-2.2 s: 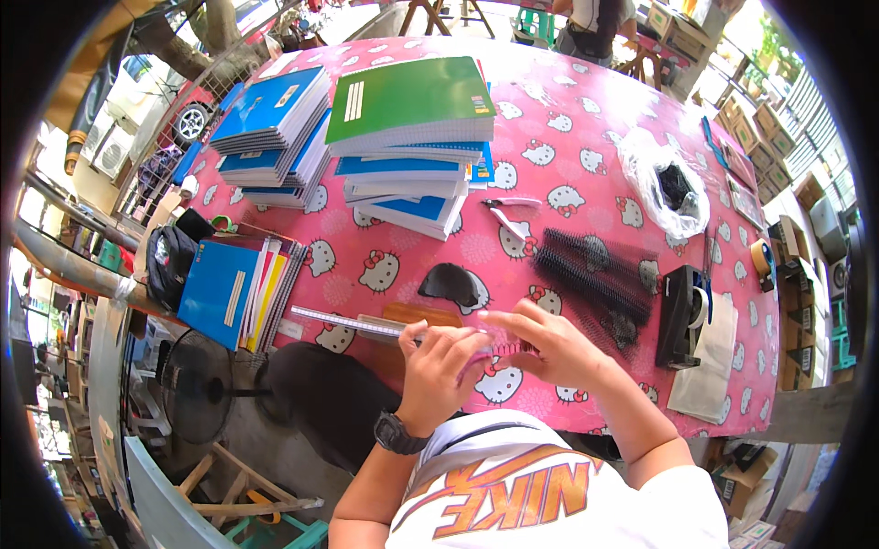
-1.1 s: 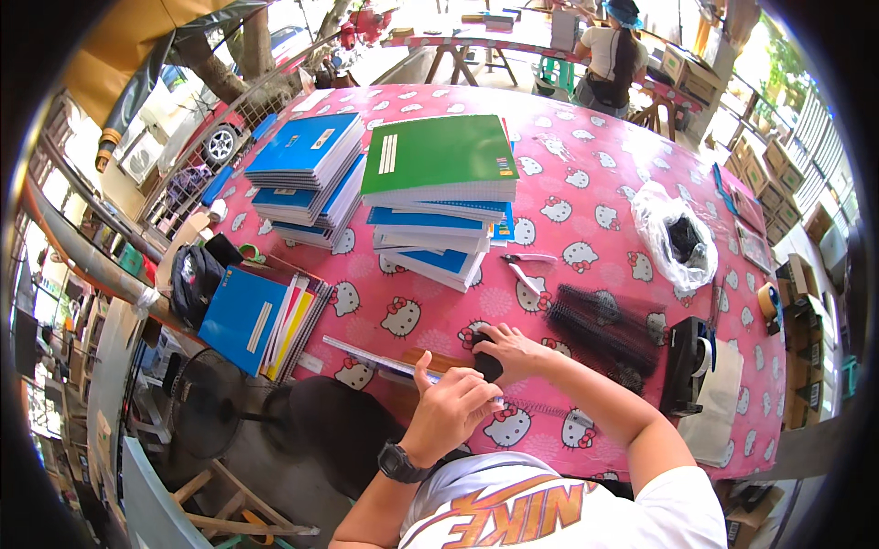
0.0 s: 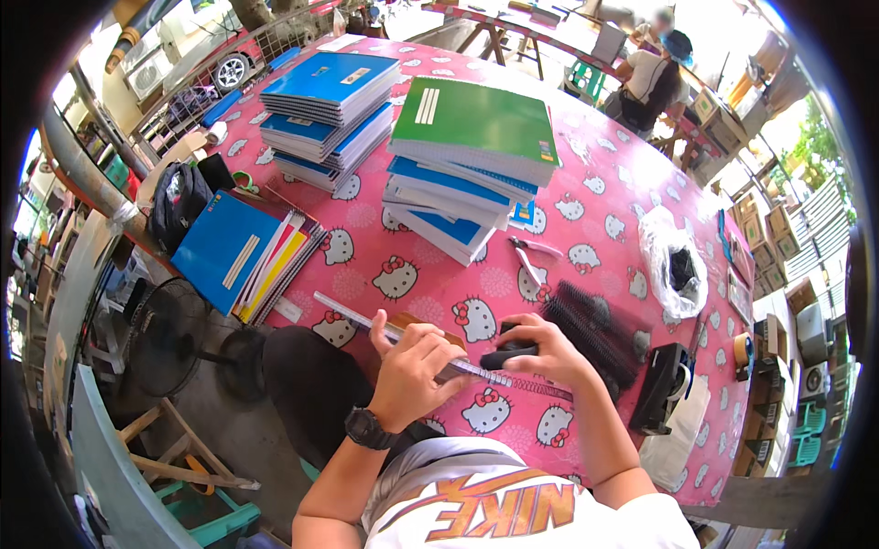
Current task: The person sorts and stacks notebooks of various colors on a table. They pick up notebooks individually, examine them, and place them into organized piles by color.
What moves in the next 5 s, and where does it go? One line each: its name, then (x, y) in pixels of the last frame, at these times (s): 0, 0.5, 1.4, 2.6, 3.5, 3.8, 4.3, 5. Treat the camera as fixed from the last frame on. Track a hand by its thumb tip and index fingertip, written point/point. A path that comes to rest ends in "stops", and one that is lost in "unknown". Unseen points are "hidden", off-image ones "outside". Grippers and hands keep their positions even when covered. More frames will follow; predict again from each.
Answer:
dark blue notebook: (396, 336) (379, 329) (405, 344) (405, 339) (405, 343) (407, 348) (441, 372) (425, 381)
black rubber pad: (508, 354) (507, 338) (477, 320) (446, 293) (417, 284) (402, 287) hidden hidden
black spiral coil: (529, 386) (514, 383) (487, 366) (449, 335) (445, 339) (438, 339) (427, 308) (433, 325)
left hand: (467, 378)/(461, 365) (454, 369)/(440, 346) (442, 352)/(421, 325) (369, 304)/(347, 268) (358, 301)/(348, 271) (362, 309)/(351, 276) (413, 313)/(408, 295) (430, 325)/(419, 314)
right hand: (506, 371)/(502, 344) (513, 357)/(497, 332) (468, 343)/(471, 315) (438, 310)/(431, 297) (396, 298)/(408, 282) (391, 304)/(387, 286) (415, 327)/(421, 292) (426, 329)/(435, 311)

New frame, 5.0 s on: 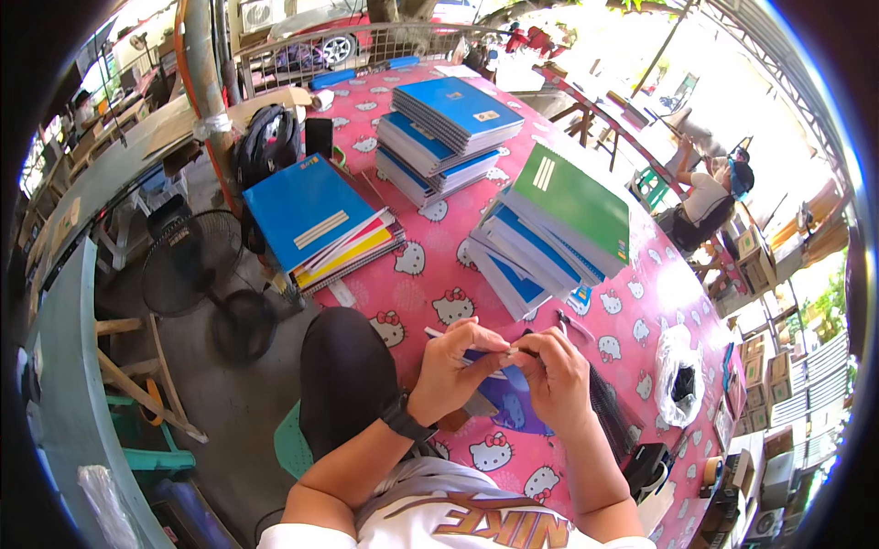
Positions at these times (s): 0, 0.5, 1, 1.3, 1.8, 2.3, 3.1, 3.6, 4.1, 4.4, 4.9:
dark blue notebook: (508, 398) (502, 377) (317, 168) (316, 200) (311, 194) (315, 195) stops
green notebook: (574, 200) (574, 200) (574, 200) (573, 194) (582, 195) (587, 192) (582, 202) (582, 201) (584, 203) (584, 199) (606, 193)
left hand: (504, 356)/(500, 345) (498, 335)/(474, 296) (272, 182)/(257, 180) (286, 218)/(259, 204) (326, 255)/(315, 222) (329, 252)/(317, 221) (368, 269)/(363, 239) (400, 285)/(381, 235) (352, 285)/(344, 250) (373, 261)/(374, 219) (367, 260)/(368, 215)
right hand: (508, 358)/(521, 346) (527, 339)/(531, 330) (608, 251)/(615, 235) (564, 223)/(569, 211) (539, 207)/(544, 196) (543, 200)/(547, 191) (538, 190)/(537, 187) (544, 191)/(542, 190) (547, 196)/(544, 191) (543, 195)/(541, 191) (596, 185)/(598, 177)

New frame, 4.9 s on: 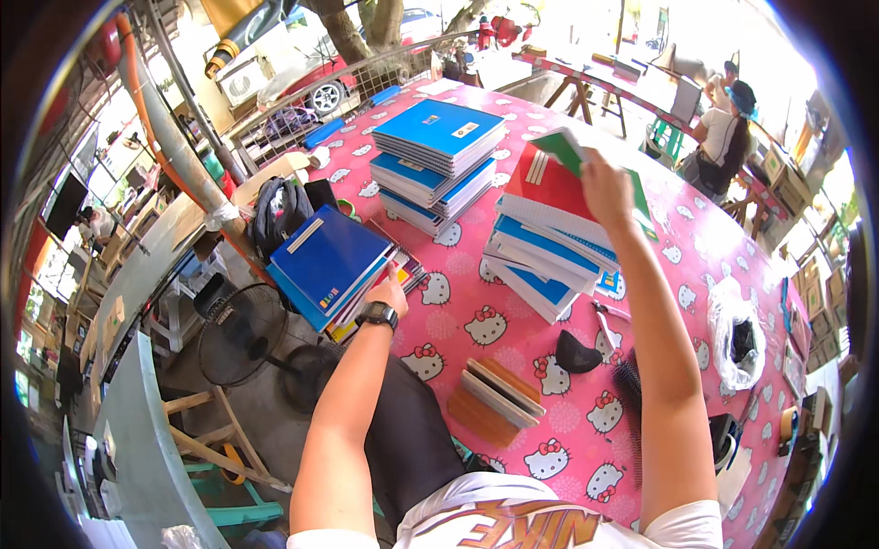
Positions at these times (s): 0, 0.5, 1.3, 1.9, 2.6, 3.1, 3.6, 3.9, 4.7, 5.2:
green notebook: (597, 172) (659, 310) (562, 388) (509, 384) (502, 381) (500, 374) (494, 376) stops
black spiral coil: hidden hidden hidden hidden hidden (602, 424) (585, 430) (581, 433) (584, 436) (593, 458)
left hand: (397, 299)/(386, 256) (471, 313)/(484, 310) (478, 369)/(491, 339) (451, 353)/(454, 330) (580, 453)/(579, 395) (578, 433)/(586, 409) (566, 432)/(575, 425) (564, 436)/(572, 429) (566, 433)/(575, 428) (572, 440)/(578, 431)
right hand: (587, 165)/(588, 155) (740, 302)/(749, 277) (578, 424)/(585, 402) (560, 440)/(561, 420) (655, 388)/(657, 374) (606, 436)/(603, 411) (590, 439)/(584, 424) (587, 444)/(579, 428) (583, 442)/(587, 423) (570, 373)/(589, 345)

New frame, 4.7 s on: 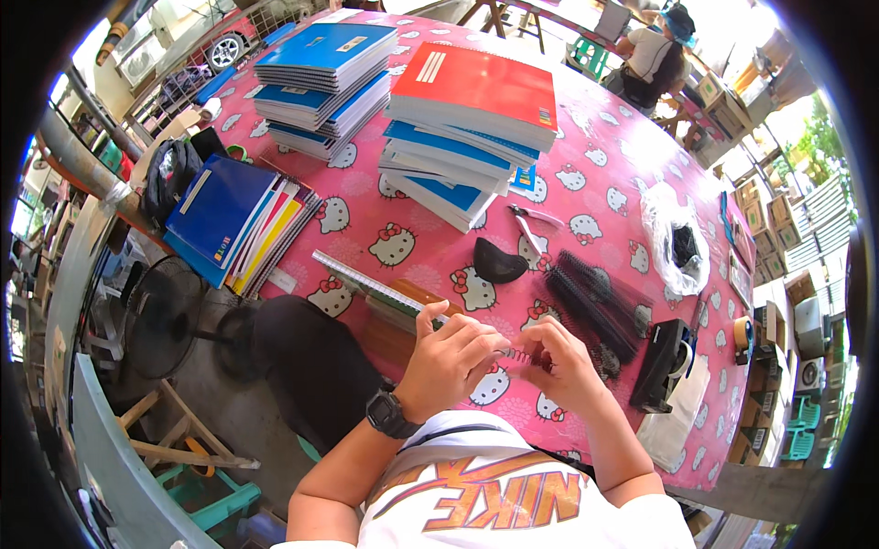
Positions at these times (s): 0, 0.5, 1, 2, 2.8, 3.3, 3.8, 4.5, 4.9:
green notebook: (398, 302) (394, 302) (393, 293) (382, 297) (383, 296) (382, 290) (384, 293) (391, 296) (410, 305)
black rubber pad: (497, 262) (490, 253) (471, 270) (514, 308) (523, 331) (495, 340) (458, 315) (433, 306) (451, 297)
black spiral coil: (516, 354) (536, 376) (537, 374) (528, 366) (525, 354) (529, 365) (507, 356) (490, 348) (476, 325)
left hand: (495, 353)/(504, 346) (504, 360)/(508, 349) (509, 361)/(503, 350) (491, 357)/(486, 347) (458, 336)/(448, 316) (455, 340)/(448, 302) (436, 327)/(424, 290) (383, 296)/(320, 236) (356, 276)/(336, 240)
right hand: (517, 361)/(517, 338) (493, 285)/(510, 253) (483, 280)/(492, 254) (523, 322)/(504, 304) (539, 335)/(502, 325) (536, 336)/(494, 325) (503, 327)/(472, 313) (470, 312)/(444, 293) (477, 300)/(450, 288)

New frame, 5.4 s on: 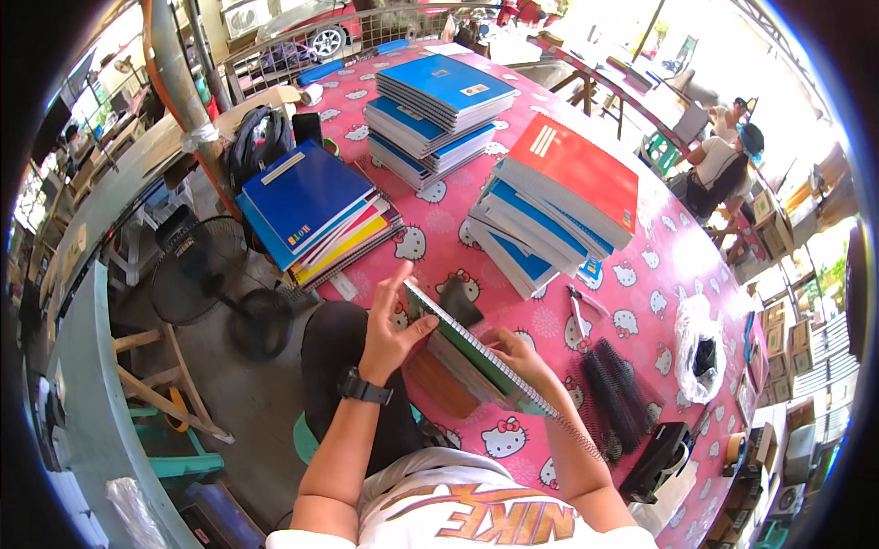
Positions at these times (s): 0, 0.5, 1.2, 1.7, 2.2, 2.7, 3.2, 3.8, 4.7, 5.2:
green notebook: (474, 354) (463, 355) (463, 355) (463, 355) (463, 355) (455, 344) (475, 348) (480, 349) (505, 398) (516, 407)
black rubber pad: (457, 302) (457, 302) (457, 302) (457, 302) (427, 276) (495, 337) (475, 304) (479, 284) hidden hidden
black spiral coil: (529, 391) (522, 399) (522, 399) (522, 399) (522, 399) (510, 392) (505, 362) (501, 348) (534, 369) (545, 377)
left hand: (431, 312)/(415, 265) (352, 270)/(359, 224) (352, 257)/(352, 208) (347, 251)/(337, 201) (388, 295)/(382, 250) (424, 300)/(411, 259) (427, 299)/(420, 262) (425, 295)/(424, 264) (519, 375)/(511, 364) (529, 371)/(524, 356)
right hand: (484, 349)/(484, 343) (488, 351)/(488, 348) (487, 350)/(487, 348) (469, 358)/(475, 345) (426, 300)/(430, 280) (490, 351)/(490, 327) (493, 314)/(485, 293) (476, 307)/(471, 286) (516, 377)/(538, 362) (533, 398)/(549, 361)

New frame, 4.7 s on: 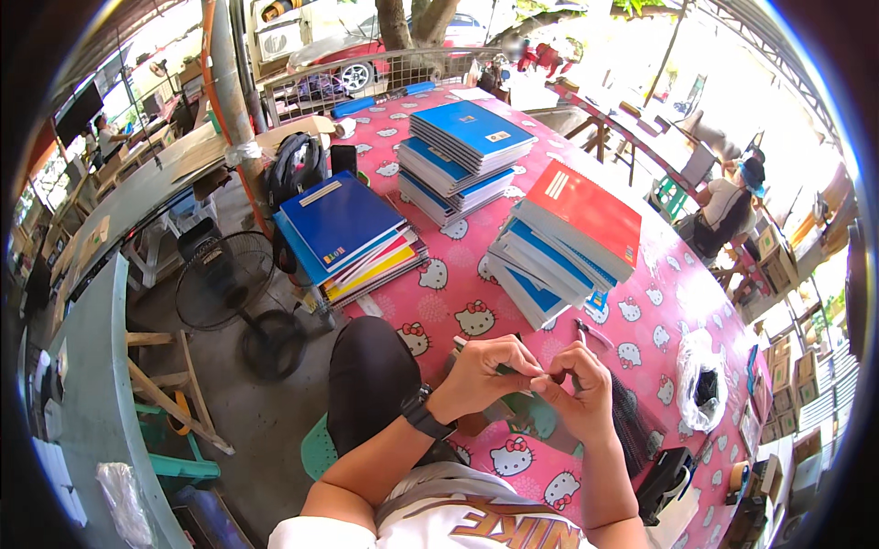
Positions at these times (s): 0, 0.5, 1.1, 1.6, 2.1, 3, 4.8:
dark blue notebook: (341, 220) (341, 220) (341, 220) (341, 220) (326, 206) (357, 212) (420, 236)
green notebook: (519, 405) (529, 415) (618, 313) (538, 266) (522, 276) (489, 237) hidden
light blue spiral notebook: (301, 254) (301, 254) (301, 254) (306, 263) (274, 219) (318, 238) (336, 250)
wooden notebook stand: (474, 419) (474, 419) (474, 419) (474, 419) (474, 419) (474, 419) (556, 390)
left hand: (533, 382)/(526, 372) (542, 379)/(537, 367) (371, 245)/(350, 225) (292, 250)/(290, 255) (254, 203)/(246, 204) (299, 260)/(297, 257) (289, 300)/(286, 278)
right hand: (531, 381)/(550, 370) (545, 402)/(560, 370) (674, 343)/(682, 322) (594, 264)/(597, 260) (568, 274)/(571, 266) (537, 236)/(540, 227) (565, 361)/(576, 328)

